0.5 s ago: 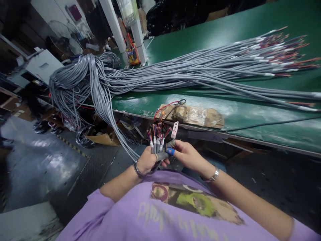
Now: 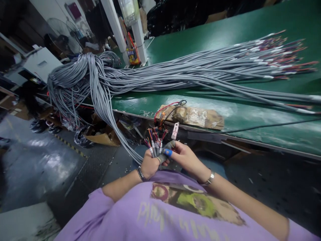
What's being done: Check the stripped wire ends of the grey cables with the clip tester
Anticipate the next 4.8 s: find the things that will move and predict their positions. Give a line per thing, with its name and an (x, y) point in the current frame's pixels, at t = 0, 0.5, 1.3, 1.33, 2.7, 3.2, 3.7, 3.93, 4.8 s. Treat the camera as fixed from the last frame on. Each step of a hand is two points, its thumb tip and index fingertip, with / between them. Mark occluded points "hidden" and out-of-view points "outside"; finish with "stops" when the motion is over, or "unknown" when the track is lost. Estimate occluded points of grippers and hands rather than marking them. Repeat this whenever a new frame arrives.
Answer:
left hand: (172, 153)/(166, 158) (175, 156)/(167, 161) (170, 153)/(167, 162) (170, 153)/(167, 161) (164, 147)/(161, 154) (165, 148)/(162, 156) (166, 148)/(162, 156) (168, 151)/(164, 158) (169, 150)/(164, 158)
right hand: (162, 151)/(168, 152) (164, 151)/(169, 154) (164, 151)/(167, 154) (164, 150)/(167, 153) (163, 157)/(167, 160) (166, 151)/(169, 154) (166, 150)/(169, 153) (165, 150)/(168, 152) (167, 147)/(169, 143)

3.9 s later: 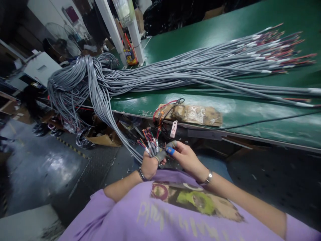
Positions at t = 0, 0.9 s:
right hand: (165, 148)/(168, 150) (166, 146)/(169, 142)

